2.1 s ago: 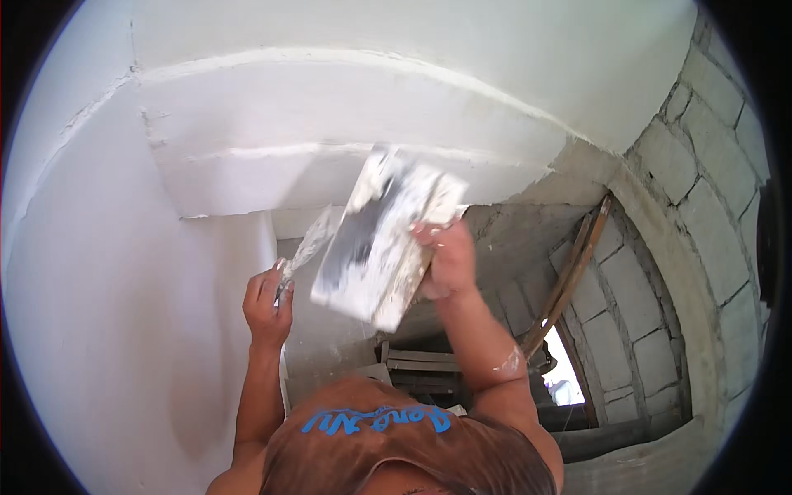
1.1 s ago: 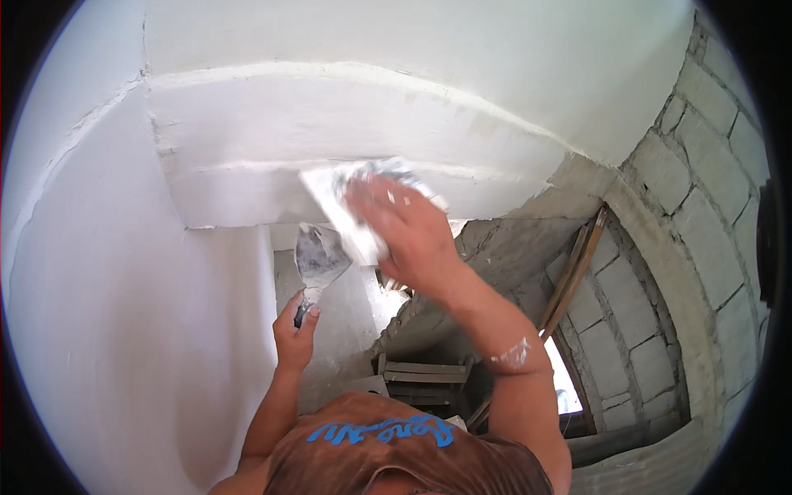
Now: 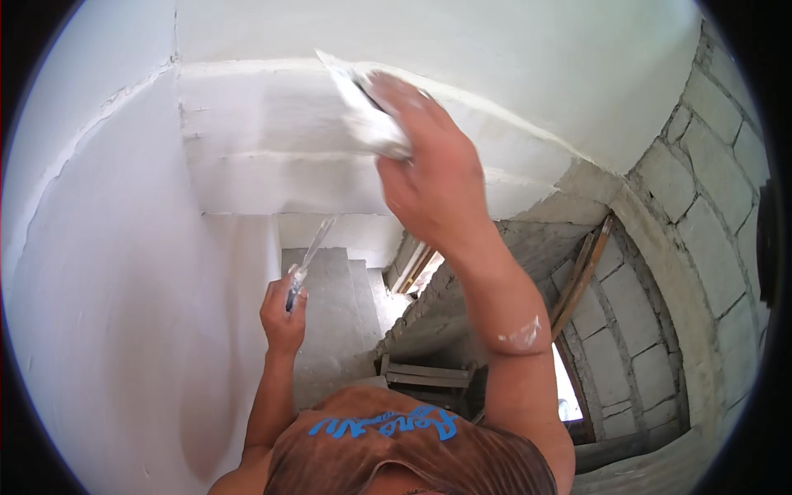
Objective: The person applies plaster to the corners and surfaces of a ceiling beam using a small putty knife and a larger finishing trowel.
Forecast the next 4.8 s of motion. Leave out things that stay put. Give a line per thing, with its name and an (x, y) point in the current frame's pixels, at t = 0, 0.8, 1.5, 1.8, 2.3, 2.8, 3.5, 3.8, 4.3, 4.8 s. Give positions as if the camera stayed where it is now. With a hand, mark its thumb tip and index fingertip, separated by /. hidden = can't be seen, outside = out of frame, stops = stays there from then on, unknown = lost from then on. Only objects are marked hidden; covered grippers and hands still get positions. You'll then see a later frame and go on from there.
putty knife with blue handle: (308, 260) (275, 254) (306, 265) (309, 246) (308, 223) (336, 274) (329, 277) (353, 298) (361, 321) (319, 286)
rectangular finishing trowel: (371, 105) (399, 204) (542, 145) (453, 176) (382, 304) (464, 245) (438, 293) (420, 317) (390, 319) (405, 314)
left hand: (302, 291)/(293, 271) (279, 292)/(274, 277) (304, 299)/(300, 286) (307, 282)/(307, 272) (324, 265)/(303, 249) (326, 309)/(325, 304) (315, 319)/(320, 303) (330, 328)/(334, 318) (329, 338)/(334, 314) (306, 321)/(297, 298)
right hand: (389, 143)/(384, 91) (407, 222)/(396, 192) (535, 159)/(547, 144) (435, 184)/(442, 150) (397, 281)/(391, 274) (476, 267)/(477, 238) (458, 278)/(453, 269) (425, 282)/(409, 287) (411, 298)/(395, 297) (429, 303)/(423, 284)

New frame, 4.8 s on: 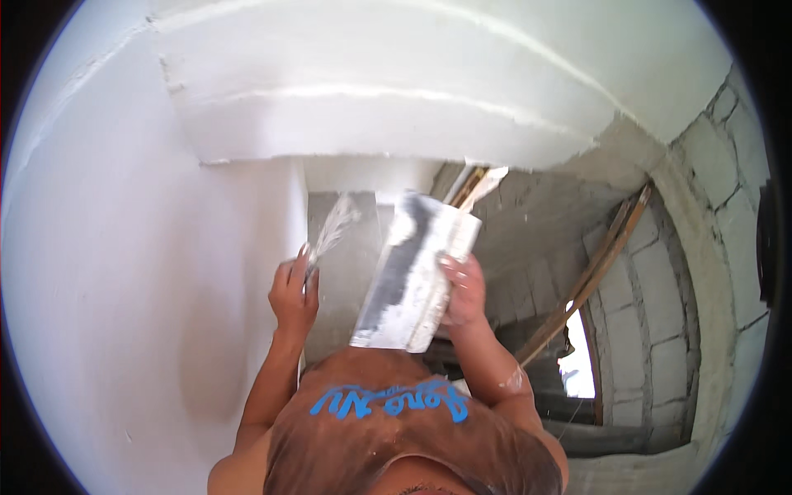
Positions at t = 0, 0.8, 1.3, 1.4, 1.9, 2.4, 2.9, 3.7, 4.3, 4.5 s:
putty knife with blue handle: (327, 238) (322, 247) (311, 237) (307, 239) (343, 241) (336, 237) (322, 261) (382, 308) (396, 334) (423, 351)
rectangular finishing trowel: (415, 272) (338, 25) (359, 125) (432, 94) (440, 40) (339, 8) (381, 223) (385, 429) (386, 427) (435, 424)
left hand: (312, 275)/(302, 251) (319, 281)/(309, 262) (310, 273)/(299, 255) (305, 274)/(295, 256) (333, 276)/(325, 258) (327, 275)/(320, 258) (317, 277)/(318, 275) (373, 309)/(371, 300) (385, 331)/(384, 326) (410, 344)/(406, 344)
right hand: (443, 262)/(437, 239) (305, 43)/(296, 14) (352, 142)/(328, 110) (434, 113)/(417, 71) (422, 51)/(400, 25) (295, 24)/outside (372, 243)/(366, 211) (383, 420)/(391, 417) (383, 436)/(387, 428) (431, 432)/(436, 424)

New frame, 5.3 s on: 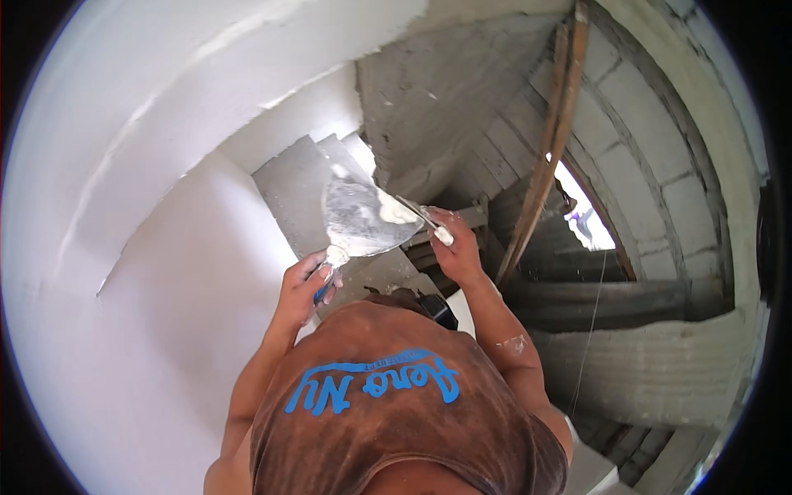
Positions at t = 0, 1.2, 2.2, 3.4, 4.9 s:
putty knife with blue handle: (355, 233) (264, 251) (152, 278) (198, 270) (175, 257)
rectangular finishing trowel: (423, 218) (44, 114) (139, 258) (235, 251) (116, 280)
left hand: (329, 267)/(340, 254) (273, 285)/(258, 272) (177, 325)/(179, 298) (205, 306)/(181, 295) (189, 291)/(192, 271)

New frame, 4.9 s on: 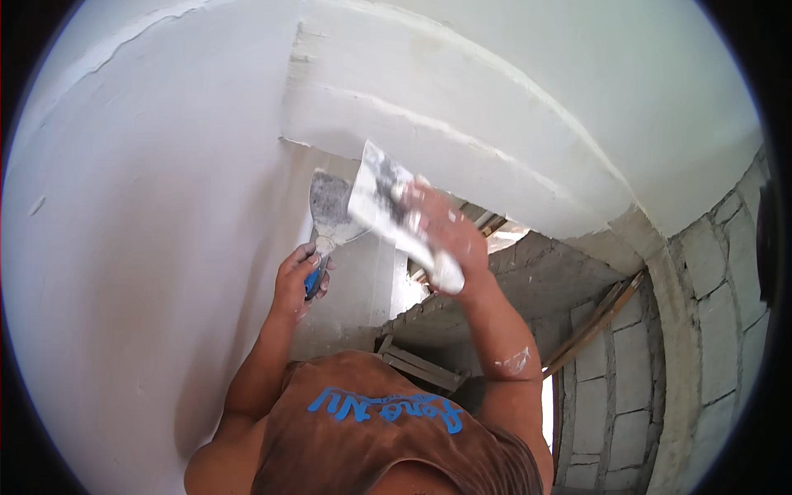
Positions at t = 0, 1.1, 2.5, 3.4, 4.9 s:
putty knife with blue handle: (329, 225) (342, 255) (322, 270) (372, 336) (433, 393)
rectangular finishing trowel: (402, 215) (412, 255) (438, 242) (347, 442) (461, 451)
left hand: (316, 256)/(325, 246) (320, 276)/(324, 257) (310, 294)/(309, 287) (368, 332)/(365, 325) (421, 386)/(413, 383)
right hand: (408, 257)/(403, 227) (449, 235)/(435, 228) (429, 264)/(445, 237) (345, 434)/(355, 436) (455, 457)/(460, 452)

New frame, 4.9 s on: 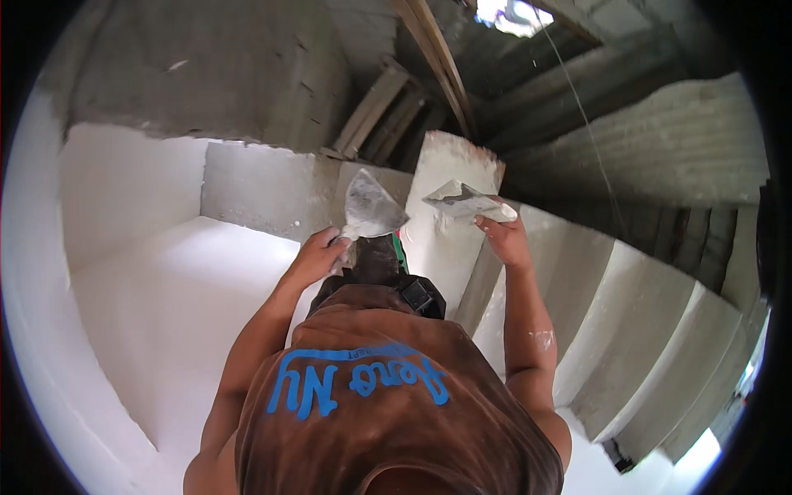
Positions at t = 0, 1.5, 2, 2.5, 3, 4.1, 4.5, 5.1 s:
putty knife with blue handle: (365, 215) (214, 326) (237, 357) (268, 381) (266, 374) (203, 408) (245, 397) (246, 378)
rectangular finishing trowel: (470, 203) (256, 241) (187, 380) outside (124, 472) (201, 404) hidden (112, 492)
left hand: (348, 242)/(344, 250) (243, 346)/(225, 338) (264, 369)/(245, 370) (273, 376)/(256, 381) (272, 368)/(253, 373) (236, 412)/(217, 427) (249, 392)/(232, 400) (252, 374)/(233, 379)
right hand: (475, 221)/(472, 205) (251, 228)/(247, 235) (177, 371)/(170, 368) unknown

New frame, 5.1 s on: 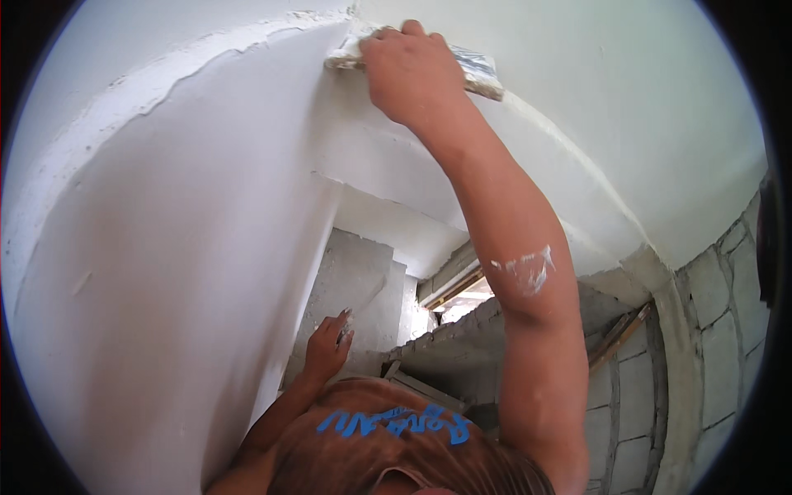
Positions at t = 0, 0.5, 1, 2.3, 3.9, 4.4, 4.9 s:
putty knife with blue handle: (345, 327) (326, 325) (302, 273) (349, 235) (435, 177) (354, 310) (329, 340)
rectangular finishing trowel: (415, 67) (384, 272) (440, 131) (456, 312) (435, 345) (543, 306) (637, 299)
left hand: (350, 336)/(348, 312) (326, 318)/(333, 313) (290, 316)/(296, 306) (336, 276)/(343, 266) (448, 221)/(437, 206) (345, 335)/(339, 321) (325, 364)/(313, 354)
right hand: (382, 67)/(379, 60) (405, 289)/(375, 274) (461, 162)/(449, 130) (483, 300)/(467, 283) (440, 347)/(439, 331) (548, 315)/(558, 302) (634, 300)/(650, 295)

